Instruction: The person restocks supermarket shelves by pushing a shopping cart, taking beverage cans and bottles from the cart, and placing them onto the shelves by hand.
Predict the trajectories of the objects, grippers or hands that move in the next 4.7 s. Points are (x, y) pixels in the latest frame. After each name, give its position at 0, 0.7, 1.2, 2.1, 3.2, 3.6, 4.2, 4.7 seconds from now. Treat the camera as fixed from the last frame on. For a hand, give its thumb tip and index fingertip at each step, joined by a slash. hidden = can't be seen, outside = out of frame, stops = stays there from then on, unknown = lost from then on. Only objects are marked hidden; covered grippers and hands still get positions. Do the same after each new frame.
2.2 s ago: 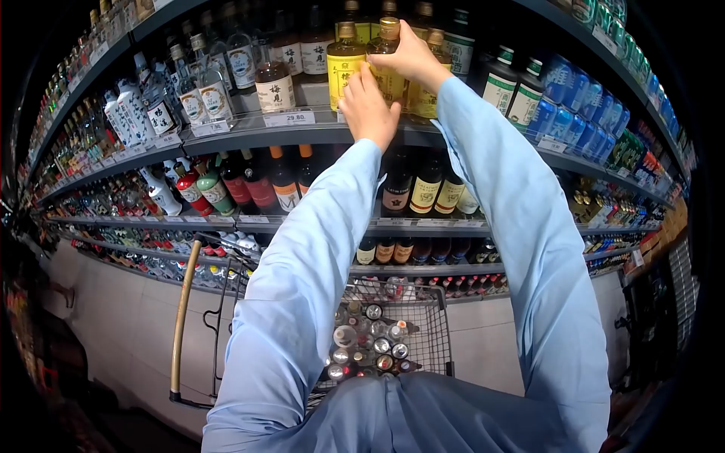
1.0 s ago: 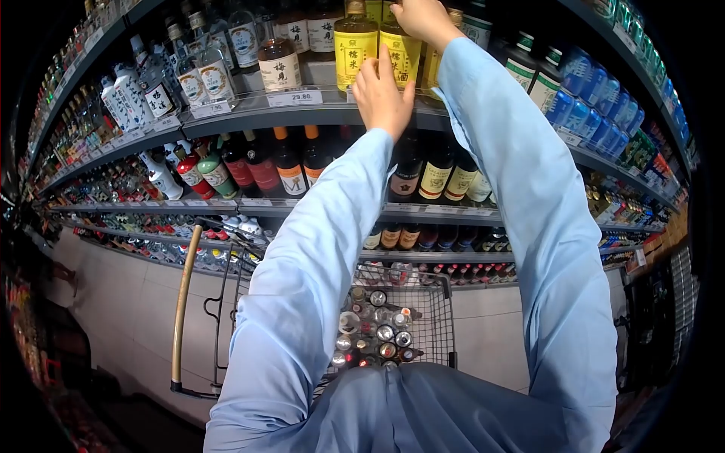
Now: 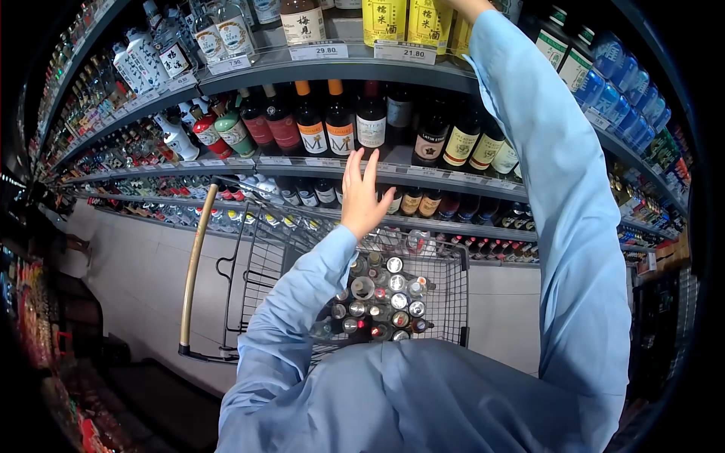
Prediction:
wire shopping cart: (346, 294) (346, 294) (346, 294) (350, 293) (338, 295) (326, 292) (304, 295) (292, 290)
left hand: (390, 189)/(377, 151) (401, 199)/(382, 158) (374, 248)/(361, 217) (341, 363)/(339, 360) (335, 367)/(340, 364) (328, 363)/(333, 362) (299, 359)/(303, 356) (276, 355)/(280, 351)
right hand: outside outside outside (458, 332)/(461, 312) (461, 318)/(465, 302) (450, 317)/(464, 298) (433, 314)/(441, 297) (407, 311)/(416, 297)

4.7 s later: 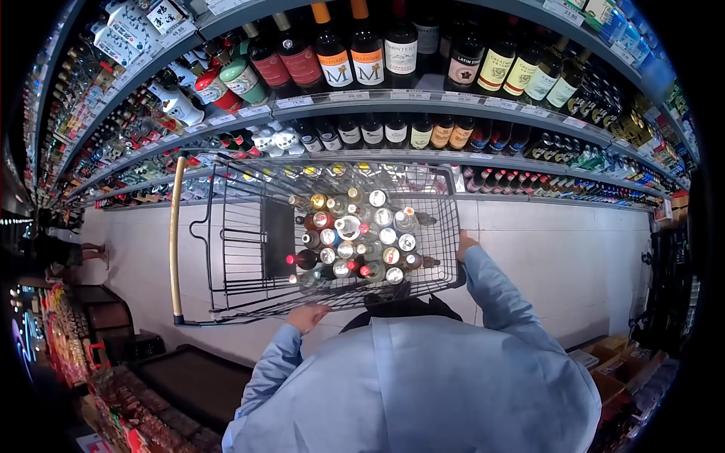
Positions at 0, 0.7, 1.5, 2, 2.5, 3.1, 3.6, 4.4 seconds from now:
wire shopping cart: (331, 240) (287, 238) (248, 234) stops
clear liquor bottle with white cap and calligraphy label: (404, 217) (404, 217) (404, 217) (404, 217) (330, 220) (323, 213) (236, 207) (203, 171)
left hand: (325, 315)/(328, 310) (285, 311)/(292, 306) (246, 303)/(253, 299) (251, 298)/(256, 299) (296, 243)/(300, 233) (290, 245)/(298, 240) (235, 248)/(274, 208) (214, 221)/(205, 177)
right hand: (454, 247)/(461, 232) (424, 251)/(423, 234) (383, 258)/(393, 241) (369, 242)/(379, 221) (326, 226)/(328, 213) (316, 213)/(322, 209) (197, 165)/(206, 167) (199, 89)/(206, 93)

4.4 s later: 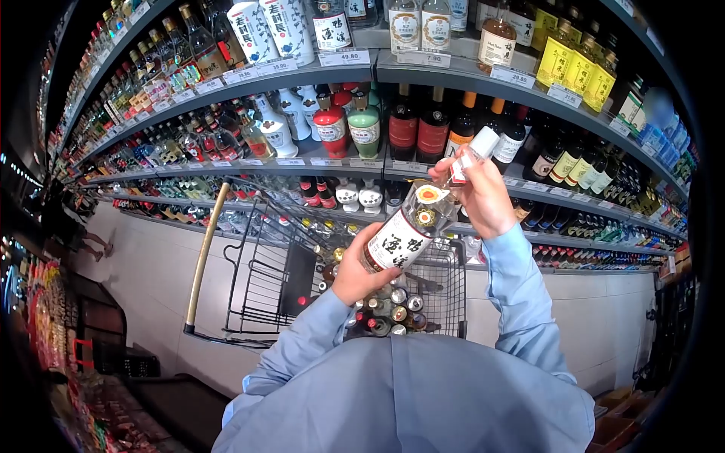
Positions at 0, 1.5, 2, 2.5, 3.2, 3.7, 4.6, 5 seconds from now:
clear liquor bottle with white cap and calligraphy label: (417, 222) (354, 2) (362, 13) (368, 15) (365, 16) (369, 18) (364, 22) (364, 22)
left hand: (399, 271)/(381, 225) (366, 40)/(339, 16) (369, 46)/(342, 23) (371, 52)/(344, 23) (369, 56)/(346, 27) (369, 56)/(336, 29) (318, 248)/(313, 234) (307, 342)/(305, 337)
right hand: (466, 152)/(454, 155) outside outside outside outside outside (422, 235)/(421, 233) (429, 305)/(431, 304)

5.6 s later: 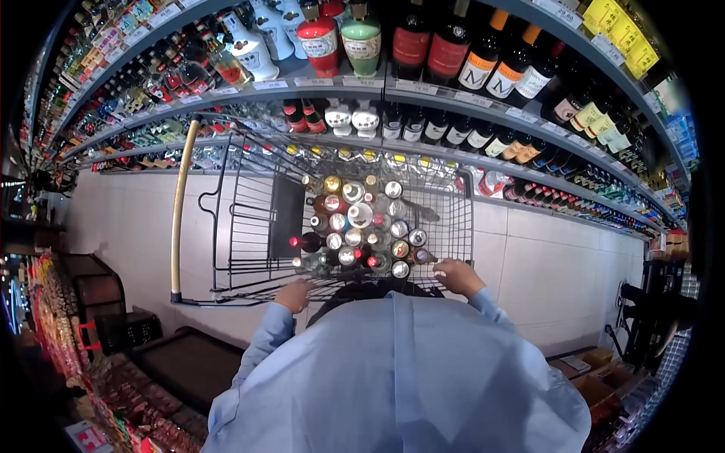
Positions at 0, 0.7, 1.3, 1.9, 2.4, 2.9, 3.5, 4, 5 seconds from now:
wire shopping cart: (340, 224) (345, 227) (348, 224) (350, 233) (347, 239) (360, 248) (397, 257) (424, 258) (458, 248)
left hand: (308, 299)/(314, 289) (320, 303)/(320, 296) (312, 302)/(319, 298) (328, 303)/(322, 306) (328, 305)/(323, 308) (341, 312)/(336, 310) (360, 318)/(354, 311) (377, 321)/(373, 317) (414, 317)/(412, 311)
right hand: (438, 276)/(436, 272) (448, 292)/(443, 287) (450, 287)/(447, 283) (446, 290)/(452, 292) (442, 300)/(448, 294) (454, 302)/(457, 299) (481, 306)/(482, 308) (493, 305)/(495, 304) (524, 297)/(527, 296)

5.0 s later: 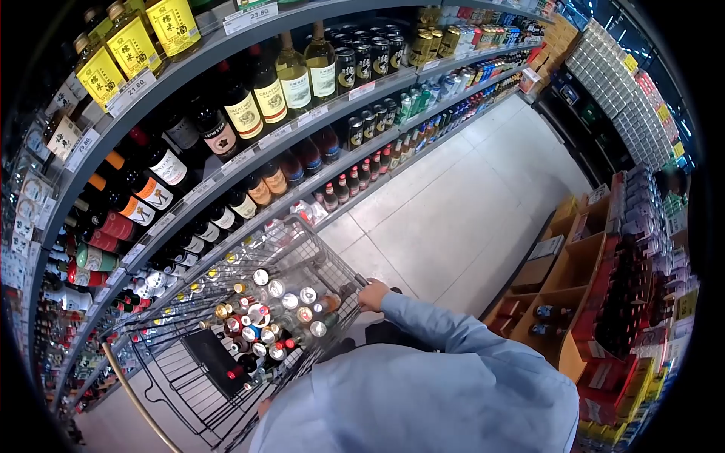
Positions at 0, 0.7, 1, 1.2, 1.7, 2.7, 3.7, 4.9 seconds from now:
wire shopping cart: (249, 334) (290, 314) (307, 301) (322, 289) (367, 255) (417, 204) (447, 172) (455, 152)
blue and white illustrated beer can: (307, 296) (307, 296) (307, 296) (307, 296) (307, 296) (307, 296) (307, 296) (478, 142)
left hand: (279, 398)/(276, 393) (328, 374)/(324, 368) (349, 358)/(346, 354) (365, 347)/(363, 342) (410, 302)/(405, 304) (468, 240)/(465, 241) (495, 198)/(491, 206) (487, 143)/(478, 140)
right hand: (364, 310)/(367, 306) (402, 272)/(403, 271) (421, 261)/(422, 260) (433, 250)/(433, 248) (462, 218)/(457, 219) (492, 180)/(489, 178) (507, 159)/(504, 156) (480, 139)/(470, 135)

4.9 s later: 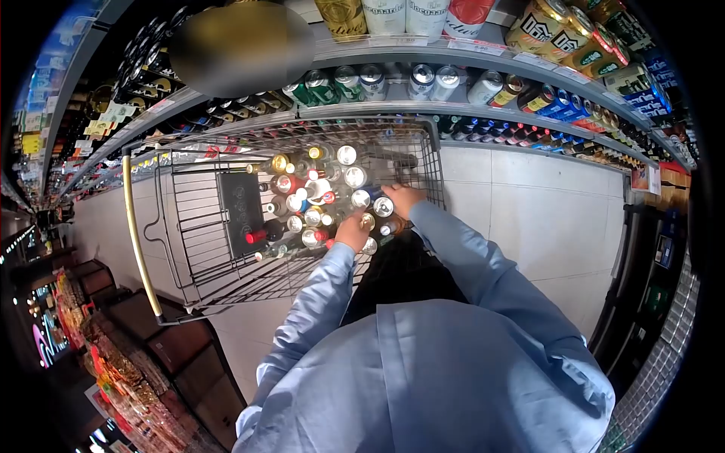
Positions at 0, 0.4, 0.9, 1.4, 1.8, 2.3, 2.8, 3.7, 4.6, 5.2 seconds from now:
blue and white illustrated beer can: (384, 207) (385, 209) (399, 191) (406, 224) (456, 249) (398, 263) (370, 310) (395, 311) (447, 275) (395, 284)
left hand: (368, 225)/(365, 209) (378, 224)/(373, 207) (393, 234)/(378, 175) (337, 247)/(437, 248) (434, 317)/(452, 213) (410, 324)/(390, 207) (348, 379)/(388, 251) (352, 382)/(420, 267) (407, 346)/(389, 236) (346, 353)/(418, 265)
right hand: (394, 206)/(384, 187) (388, 215)/(381, 196) (412, 196)/(414, 158) (513, 184)/(424, 80) (603, 220)/(461, 33) (614, 257)/(379, 41) (505, 395)/(367, 49) (463, 400)/(430, 76) (530, 274)/(443, 144) (469, 250)/(411, 142)

